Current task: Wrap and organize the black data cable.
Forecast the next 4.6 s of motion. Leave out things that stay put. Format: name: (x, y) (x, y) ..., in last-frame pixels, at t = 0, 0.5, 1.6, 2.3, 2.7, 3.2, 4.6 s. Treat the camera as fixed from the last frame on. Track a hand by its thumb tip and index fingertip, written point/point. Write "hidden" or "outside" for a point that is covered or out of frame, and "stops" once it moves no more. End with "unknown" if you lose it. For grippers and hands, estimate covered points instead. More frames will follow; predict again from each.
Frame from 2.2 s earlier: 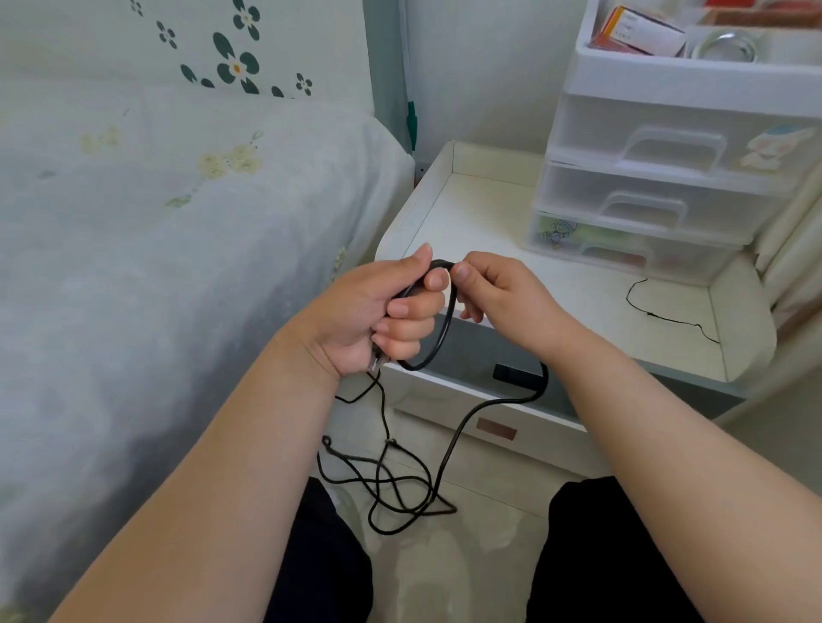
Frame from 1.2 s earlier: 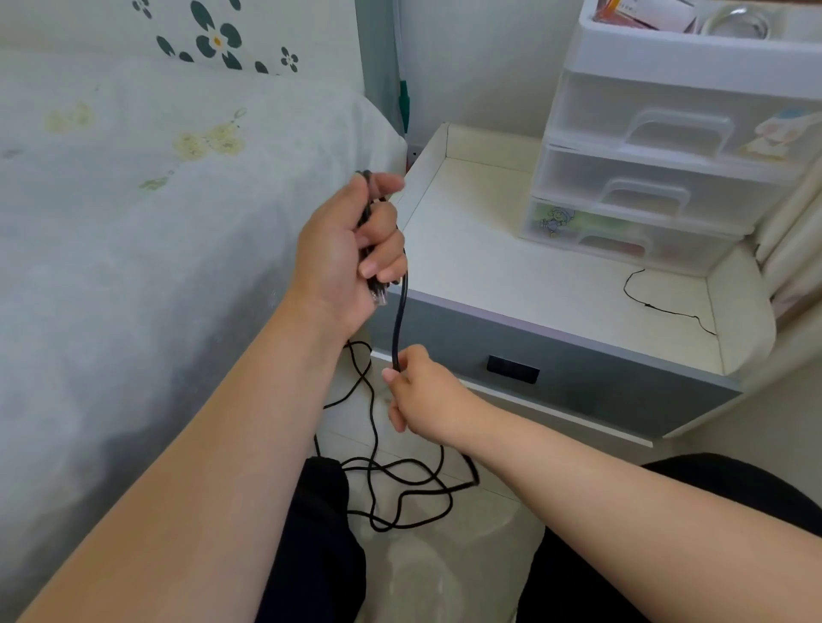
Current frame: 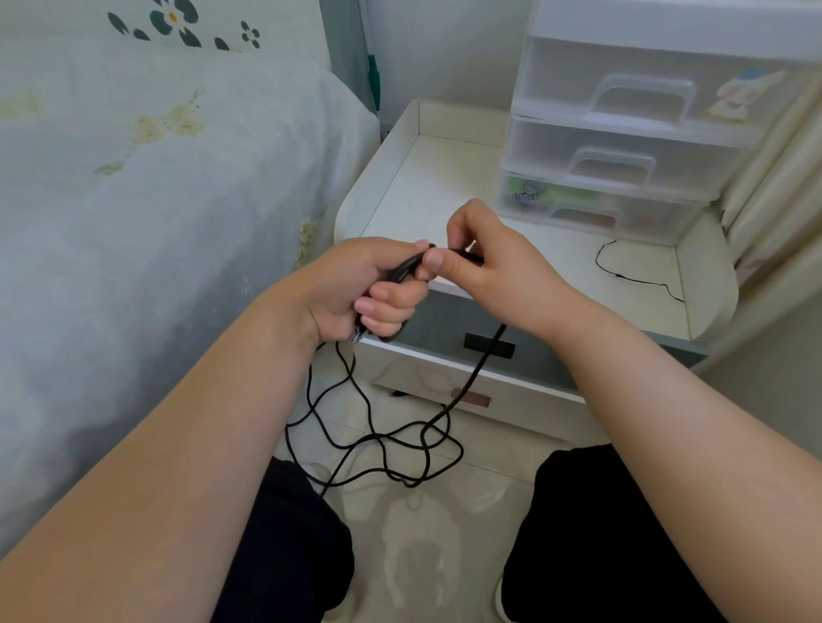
black data cable: (405, 272) (436, 324) (422, 283) (366, 313) (438, 289) (447, 329) (299, 234)
left hand: (430, 252)/(420, 277) (411, 220)/(394, 246) (385, 175)/(402, 206) (391, 212)/(391, 245) (437, 264)/(413, 308) (443, 230)/(439, 268) (237, 188)/(237, 192)
right hand: (419, 250)/(452, 248) (427, 213)/(443, 254) (413, 293)/(388, 324) (428, 323)/(395, 293) (402, 298)/(450, 290) (443, 228)/(465, 248) (400, 319)/(398, 315)

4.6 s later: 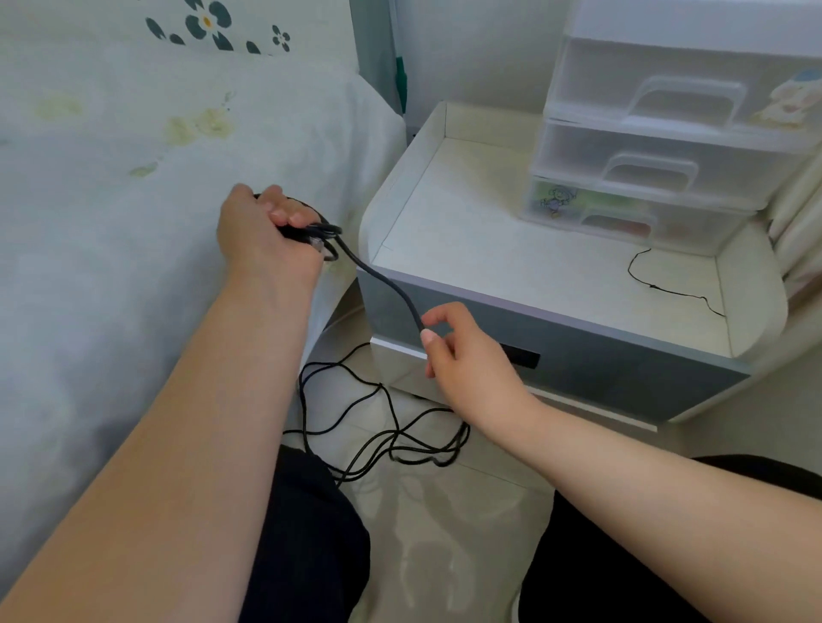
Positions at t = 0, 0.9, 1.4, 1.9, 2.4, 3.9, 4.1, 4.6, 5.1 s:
black data cable: (327, 238) (393, 319) (472, 323) (460, 316) (406, 251) (431, 343) (475, 349) (484, 338) (441, 262)
left hand: (268, 191)/(268, 195) (438, 242)/(438, 287) (430, 188)/(433, 252) (430, 197)/(416, 249) (337, 179)/(333, 206) (474, 239)/(466, 335) (479, 227)/(477, 293) (477, 238)/(463, 287) (378, 174)/(383, 204)
right hand: (426, 326)/(423, 322) (421, 256)/(428, 278) (445, 182)/(473, 236) (466, 199)/(464, 252) (441, 308)/(435, 319) (455, 296)/(485, 290) (460, 263)/(509, 268) (480, 218)/(473, 262) (458, 252)/(430, 315)

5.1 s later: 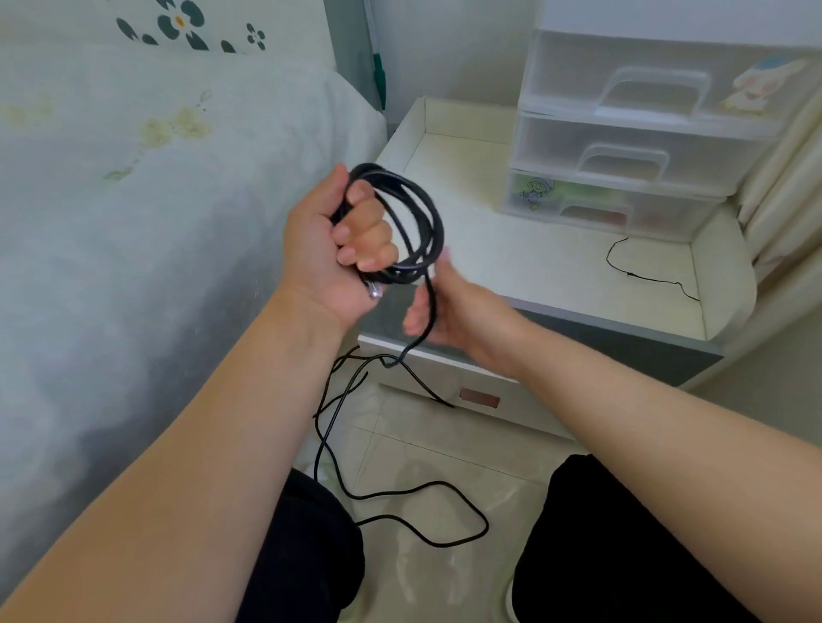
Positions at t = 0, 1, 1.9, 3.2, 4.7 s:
black data cable: (419, 257) (357, 191) (464, 330) (349, 313) (478, 337)
left hand: (352, 171)/(357, 201) (373, 179)/(372, 221) (396, 193)/(421, 274) (327, 180)/(345, 231) (430, 203)/(443, 270)
right hand: (437, 247)/(411, 310) (403, 325)/(408, 326) (458, 222)/(463, 262) (385, 331)/(388, 332) (486, 202)/(418, 282)

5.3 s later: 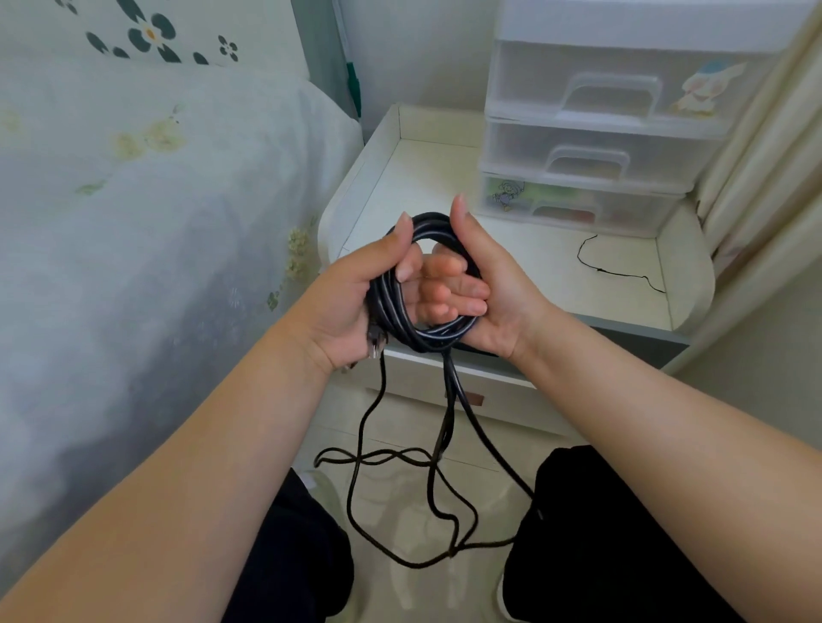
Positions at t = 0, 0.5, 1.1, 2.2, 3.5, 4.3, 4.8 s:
black data cable: (430, 334) (442, 319) (348, 269) (402, 348) (340, 264) (397, 271) (352, 272)
left hand: (407, 219)/(402, 278) (382, 196)/(433, 246) (258, 180)/(310, 216) (439, 249)/(410, 320) (393, 282)/(351, 285) (322, 168)/(375, 204) (299, 153)/(325, 219)
right hand: (450, 199)/(457, 274) (471, 210)/(396, 280) (413, 334)/(406, 331) (407, 305)/(429, 276) (433, 271)/(437, 303) (412, 321)/(408, 316) (395, 357)/(389, 365)

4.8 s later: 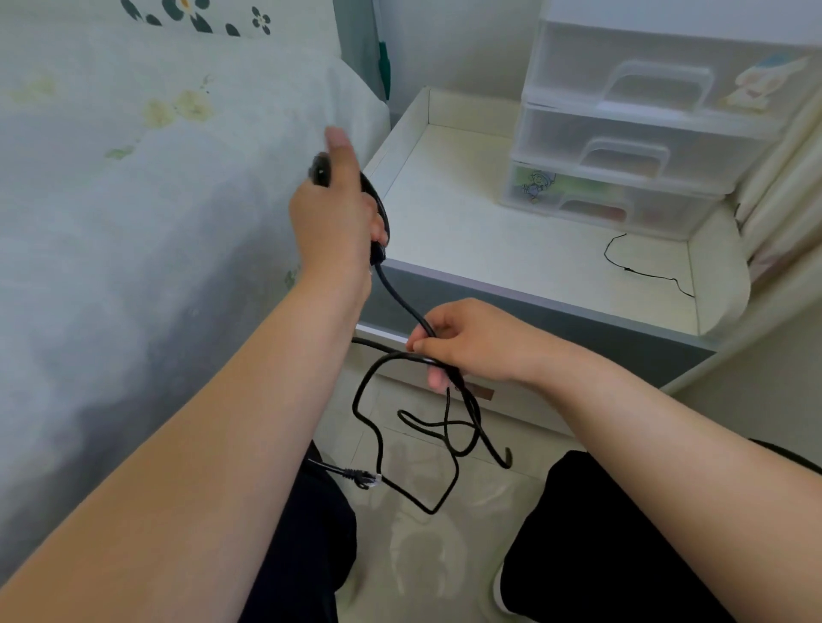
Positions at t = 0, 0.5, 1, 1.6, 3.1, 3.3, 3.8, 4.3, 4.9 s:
black data cable: (379, 251) (436, 327) (437, 356) (440, 333) (449, 320) (447, 280) (398, 239) (420, 222) (440, 283)
left hand: (335, 123)/(356, 194) (479, 266)/(431, 295) (473, 243)/(450, 320) (479, 319)/(436, 335) (449, 218)/(430, 277) (394, 164)/(413, 220) (315, 139)/(349, 192) (476, 242)/(419, 255) (462, 256)/(447, 325)
right hand: (415, 341)/(409, 348) (436, 341)/(440, 348) (444, 314)/(468, 290) (444, 306)/(465, 298) (470, 274)/(478, 271) (447, 312)/(443, 290) (398, 330)/(396, 336) (420, 386)/(398, 364) (440, 297)/(446, 286)

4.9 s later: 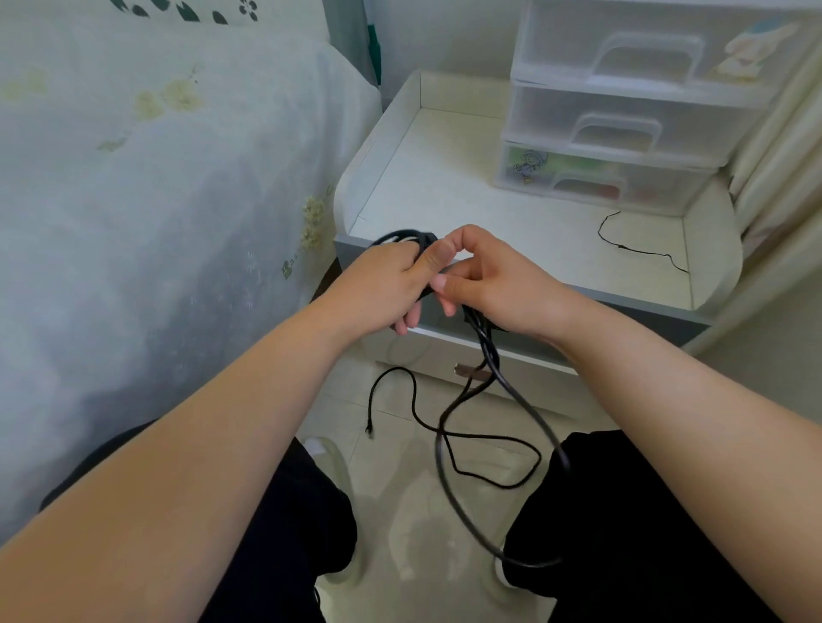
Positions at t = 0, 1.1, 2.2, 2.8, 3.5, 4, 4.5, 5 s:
black data cable: (430, 263) (370, 239) (442, 293) (427, 269) (293, 225) (361, 243) (374, 195) (333, 210)
left hand: (450, 234)/(439, 305) (398, 242)/(366, 256) (388, 152)/(410, 243) (384, 168)/(400, 220) (199, 156)/(261, 166) (314, 145)/(366, 195) (425, 199)/(401, 229) (380, 176)/(393, 227)
right hand: (430, 277)/(437, 266) (452, 288)/(429, 297) (464, 218)/(465, 234) (453, 242)/(445, 259) (375, 316)/(355, 277) (394, 333)/(362, 321) (395, 325)/(376, 324) (403, 268)/(394, 292)

